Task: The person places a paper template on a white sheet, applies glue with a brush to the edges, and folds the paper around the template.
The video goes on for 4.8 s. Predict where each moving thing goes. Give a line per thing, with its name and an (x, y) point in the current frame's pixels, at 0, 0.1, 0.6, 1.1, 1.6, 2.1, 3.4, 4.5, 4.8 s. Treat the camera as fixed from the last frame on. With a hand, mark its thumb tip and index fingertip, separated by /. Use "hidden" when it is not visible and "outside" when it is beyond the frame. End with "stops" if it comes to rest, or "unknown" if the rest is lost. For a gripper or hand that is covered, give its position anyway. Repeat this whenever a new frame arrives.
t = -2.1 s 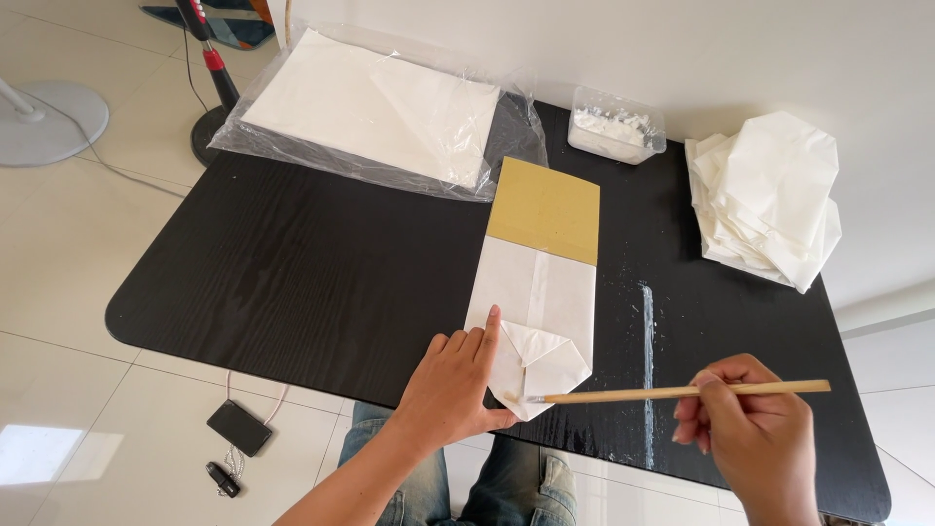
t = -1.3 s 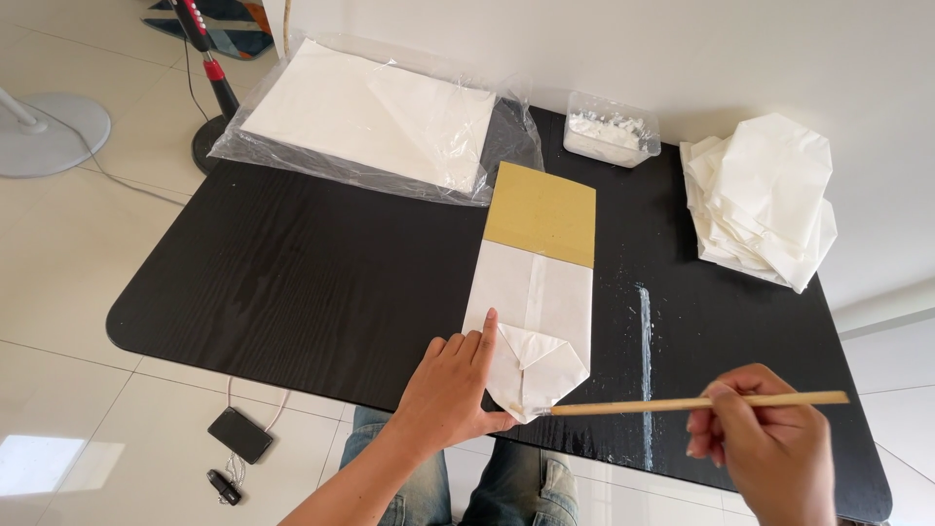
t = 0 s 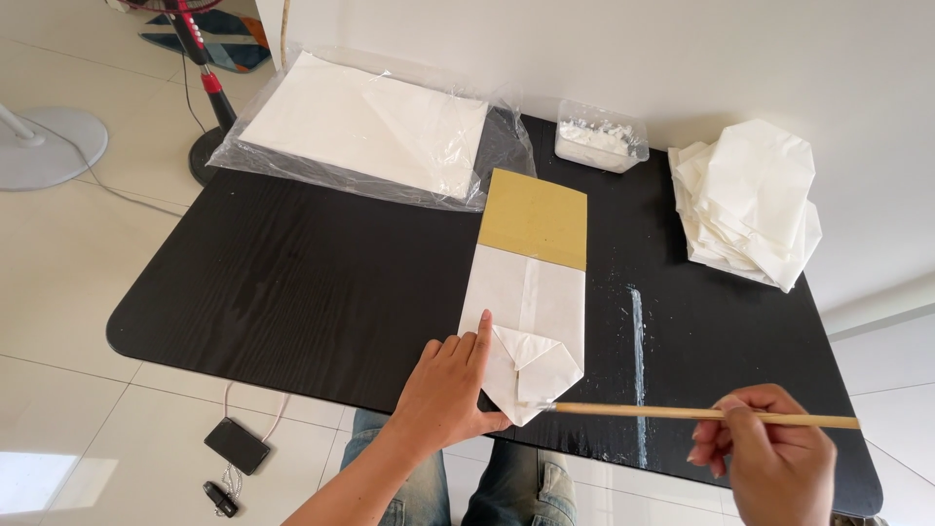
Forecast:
wooden glue brush: (692, 413) (687, 419) (692, 454) (804, 447) (730, 233) (652, 149) (660, 160) stops
yellow cardboard template: (532, 251) (531, 250) (534, 253) (535, 252) (534, 243) (533, 244) (529, 274) (536, 277) (515, 337)
folded white paper bag: (526, 332) (525, 331) (525, 334) (527, 323) (527, 318) (525, 323) (513, 353) (512, 361) (496, 415)
left hand: (513, 421)/(490, 315) (514, 422)/(489, 314) (515, 417)/(490, 314) (529, 394)/(496, 294) (526, 377)/(508, 332) (515, 368)/(516, 362) (551, 404)/(542, 351) (500, 419)/(496, 414) (470, 447)/(488, 487)
right hand: (734, 404)/(715, 423) (727, 407)/(709, 429) (738, 441)/(718, 462) (844, 435)/(830, 451) (779, 245)/(774, 250) (676, 146)/(666, 151) (582, 334)/(579, 340) (543, 308)/(560, 307) (519, 302)/(542, 284)

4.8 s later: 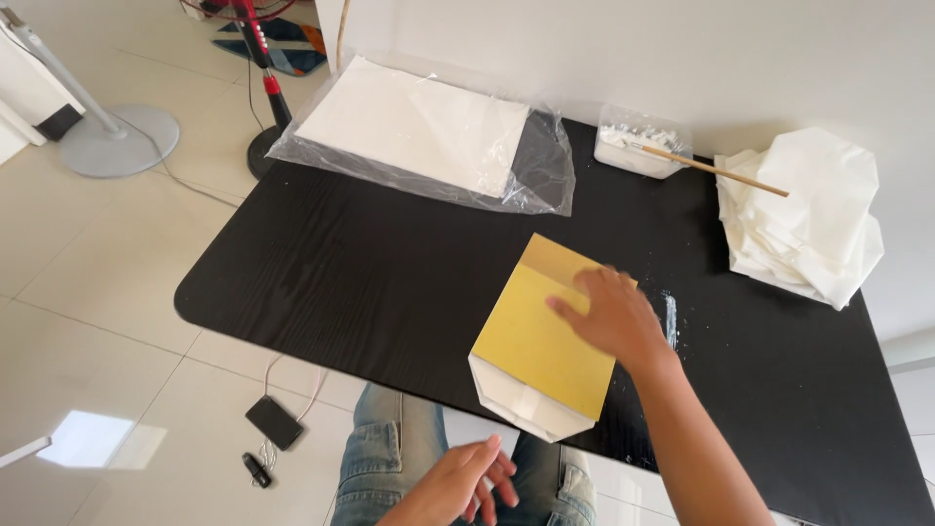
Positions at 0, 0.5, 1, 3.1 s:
yellow cardboard template: (546, 333) (540, 350) (549, 355) (548, 273)
folded white paper bag: (523, 406) (494, 415) (482, 426) hidden
left hand: (495, 434)/(511, 475) (506, 421)/(542, 436) (487, 430)/(485, 443) unknown
right hand: (552, 298)/(576, 283) (541, 277)/(579, 281) (585, 249)/(615, 279) (533, 313)/(519, 277)

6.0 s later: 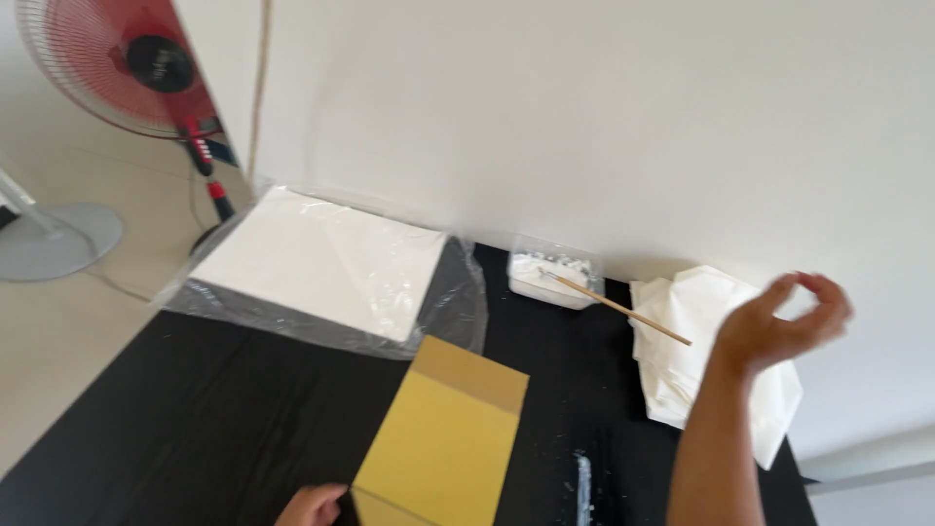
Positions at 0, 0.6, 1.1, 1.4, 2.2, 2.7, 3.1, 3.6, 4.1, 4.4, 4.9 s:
flat white paper sheet: hidden (295, 251) (309, 256) (303, 256) (299, 259) (311, 261) (319, 261) (333, 264) (387, 266) (435, 269) (438, 275)
left hand: (372, 504)/(381, 500) (322, 316)/(310, 313) (321, 323)/(312, 309) (325, 327)/(318, 312) (327, 332)/(321, 315) (327, 329)/(320, 314) (328, 336)/(320, 318) (331, 339)/(324, 320) (328, 343)/(320, 318) (334, 342)/(320, 313) (341, 357)/(315, 289)
right hand: (788, 282)/(790, 277) (398, 296)/(424, 291) (422, 288)/(431, 292) (419, 275)/(427, 276) (409, 281)/(430, 278) (422, 281)/(434, 280) (451, 262)/(455, 264) (432, 257)/(441, 262) (487, 260)/(488, 263) (551, 245)/(550, 266) (607, 296)/(623, 272)

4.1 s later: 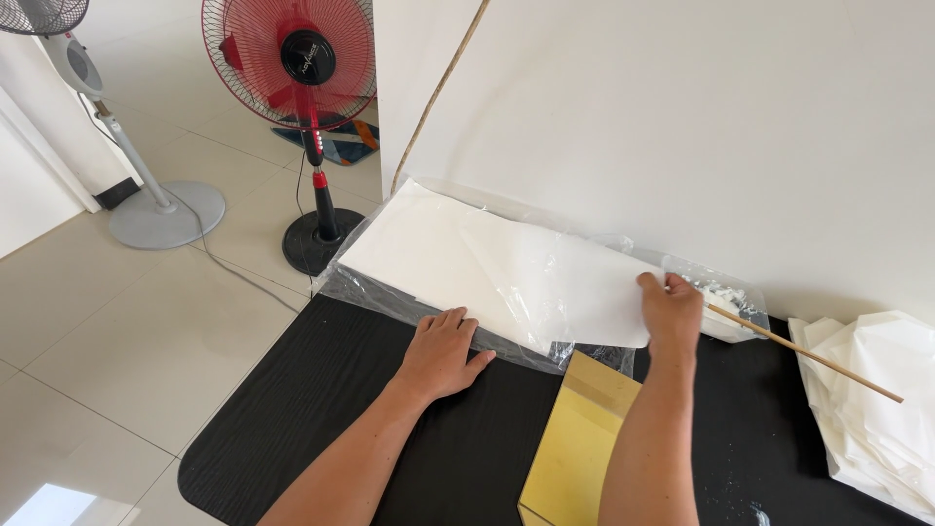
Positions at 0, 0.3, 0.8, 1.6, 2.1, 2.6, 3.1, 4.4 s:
yellow cardboard template: (584, 446) (584, 446) (584, 446) (584, 446) (622, 453) (587, 474) (569, 474) (565, 482)
flat white paper sheet: (541, 279) (618, 289) (858, 311) outside outside outside outside outside
left hand: (493, 353)/(475, 325) (488, 352)/(469, 320) (527, 373)/(496, 297) outside outside outside outside/(443, 514) outside
right hand: (644, 283)/(642, 286) (747, 276)/(750, 300) outside outside outside outside outside outside

